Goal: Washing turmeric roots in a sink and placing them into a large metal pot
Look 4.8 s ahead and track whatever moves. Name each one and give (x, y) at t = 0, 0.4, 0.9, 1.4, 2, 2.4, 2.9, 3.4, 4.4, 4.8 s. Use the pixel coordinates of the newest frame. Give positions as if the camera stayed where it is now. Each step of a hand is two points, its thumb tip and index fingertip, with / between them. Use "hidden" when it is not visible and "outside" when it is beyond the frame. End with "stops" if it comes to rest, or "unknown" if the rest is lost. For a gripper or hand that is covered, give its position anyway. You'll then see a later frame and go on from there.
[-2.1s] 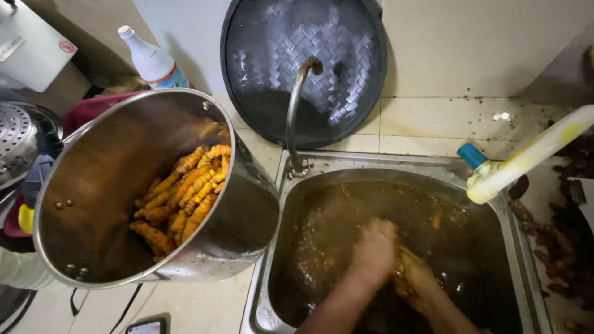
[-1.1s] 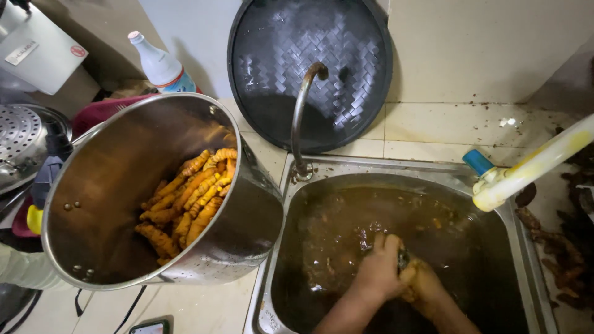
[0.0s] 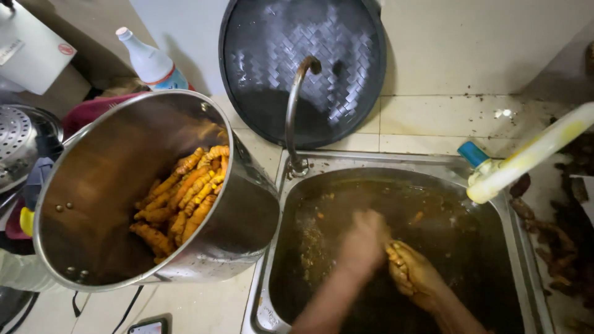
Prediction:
knobby orange turmeric root: (394, 254) (399, 250) (404, 254) (405, 252) (406, 248) (407, 259) (410, 271) (414, 268) hidden hidden
steel wool scrubber: (355, 244) (342, 241) hidden hidden (336, 228) (405, 257) (406, 237) (415, 242) (418, 253) (424, 260)
left hand: (373, 231)/(373, 223) (352, 236)/(339, 223) (408, 230)/(396, 222) (397, 243)/(399, 241) (337, 246)/(330, 216) (412, 270)/(403, 243) (406, 253)/(400, 237) (414, 258)/(406, 243) (416, 266)/(407, 250) (426, 271)/(414, 254)
right hand: (393, 245)/(393, 258) (398, 245)/(381, 239) (402, 246)/(404, 264) (396, 246)/(382, 239) (407, 238)/(391, 234) (410, 236)/(399, 239) (398, 250)/(393, 241) (405, 240)/(400, 237) (398, 277)/(397, 258) (412, 282)/(416, 274)

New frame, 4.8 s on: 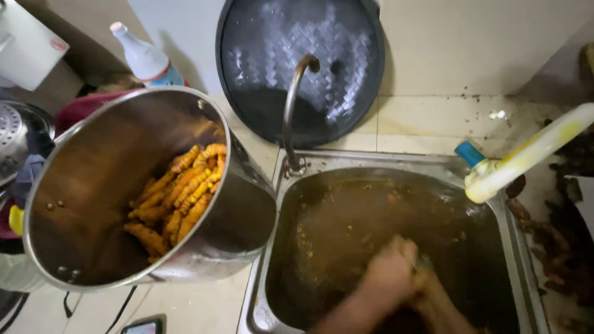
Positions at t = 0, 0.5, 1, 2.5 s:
knobby orange turmeric root: hidden (411, 277) (406, 269) (400, 265)
steel wool scrubber: (420, 263) (408, 248) (404, 241) (392, 254)
left hand: (423, 274)/(411, 257) (409, 258)/(397, 240) (409, 248)/(394, 233) (394, 260)/(384, 247)
right hand: (408, 284)/(412, 276) (399, 260)/(392, 254) (400, 252)/(406, 262) (400, 253)/(397, 254)

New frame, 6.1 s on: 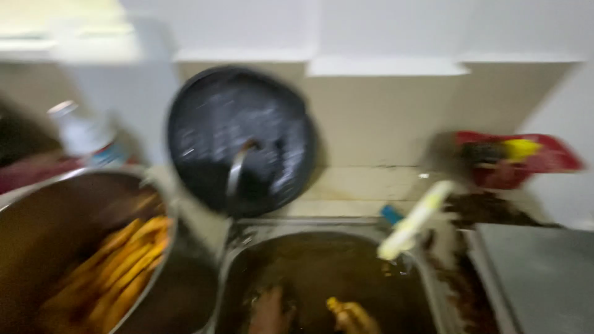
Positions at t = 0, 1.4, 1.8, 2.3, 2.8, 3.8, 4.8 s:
knobby orange turmeric root: (339, 309) (329, 330) (333, 327) (334, 323) (332, 325) (319, 323) (334, 332)
steel wool scrubber: hidden (315, 293) (280, 287) (319, 297) (295, 295) outside outside
left hand: (294, 308)/(280, 280) (316, 300)/(312, 288) (287, 285)/(271, 268) (322, 304)/(314, 296) (299, 298)/(289, 283) (318, 317)/(316, 311) (320, 320)/(319, 301)
right hand: (342, 312)/(332, 312) (327, 327)/(319, 327) (329, 320)/(321, 316) (328, 320)/(329, 303) (327, 322)/(321, 311) (322, 333)/(317, 322) (332, 322)/(329, 323)

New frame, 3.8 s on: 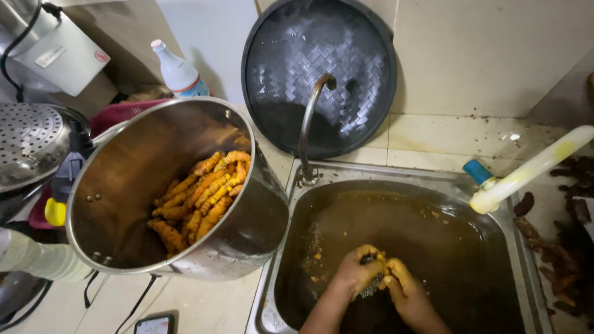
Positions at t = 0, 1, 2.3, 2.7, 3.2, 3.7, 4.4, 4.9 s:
knobby orange turmeric root: (384, 269) (399, 279) (392, 282) (408, 268) (392, 264) (409, 269) (416, 264) (392, 271)
steel wool scrubber: (370, 281) (373, 281) (371, 260) (387, 285) (379, 281) (369, 268) hidden hidden
left hand: (384, 263)/(382, 257) (386, 266)/(387, 249) (367, 252)/(363, 250) (409, 300)/(397, 283) (387, 273)/(384, 262) (371, 253)/(370, 242) (399, 260)/(395, 253) (388, 267)/(379, 263)
right hand: (386, 278)/(382, 267) (398, 270)/(394, 271) (386, 270)/(379, 264) (413, 256)/(411, 257) (387, 269)/(382, 257) (405, 262)/(409, 273) (400, 272)/(399, 267) (384, 272)/(382, 271)

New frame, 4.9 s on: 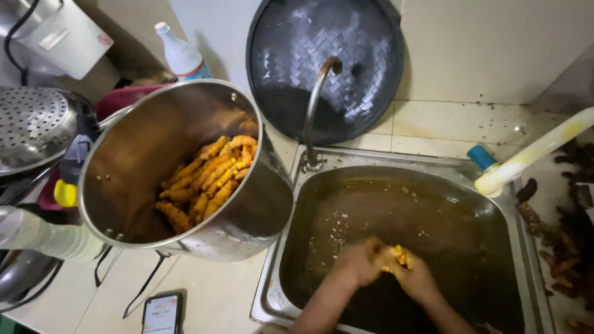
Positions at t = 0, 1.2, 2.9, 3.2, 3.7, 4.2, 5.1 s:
handful of unwashed turmeric roots: hidden hidden hidden hidden (369, 282) (379, 261) hidden
left hand: (392, 251)/(383, 248) (384, 273)/(385, 258) (348, 234)/(335, 219) (364, 243)/(355, 234) (364, 248)/(350, 252) (350, 243)/(350, 244) (356, 288)/(359, 268)

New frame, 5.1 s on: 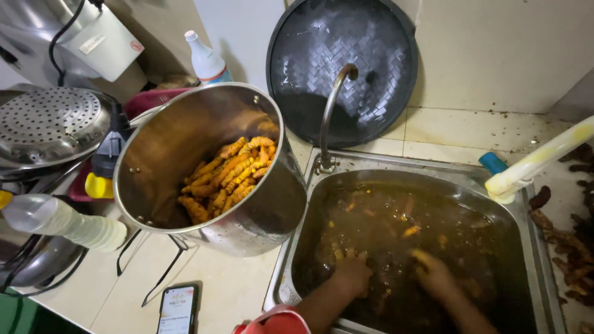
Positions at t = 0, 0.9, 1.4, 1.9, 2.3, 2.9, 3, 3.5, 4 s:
steel wool scrubber: hidden hidden hidden hidden hidden (373, 246) (357, 234) (391, 247) (356, 239)
handful of unwashed turmeric roots: hidden hidden hidden (399, 305) (392, 293) hidden hidden hidden hidden
small brown turmeric root: hidden hidden hidden hidden hidden (408, 291) (411, 282) (386, 267) (424, 259)
left hand: (367, 290)/(370, 271) (336, 256)/(331, 238) (346, 250)/(343, 238) (385, 275)/(376, 256) (395, 254)/(390, 241) (380, 222)/(366, 224) (370, 226)/(344, 216) (380, 226)/(391, 243) (361, 256)/(348, 231)
right hand: (413, 266)/(410, 248) (389, 286)/(386, 276) (410, 272)/(406, 270) (403, 272)/(395, 289) (402, 273)/(393, 272) (405, 270)/(398, 267) (413, 260)/(405, 256) (385, 266)/(386, 255) (423, 249)/(413, 245)

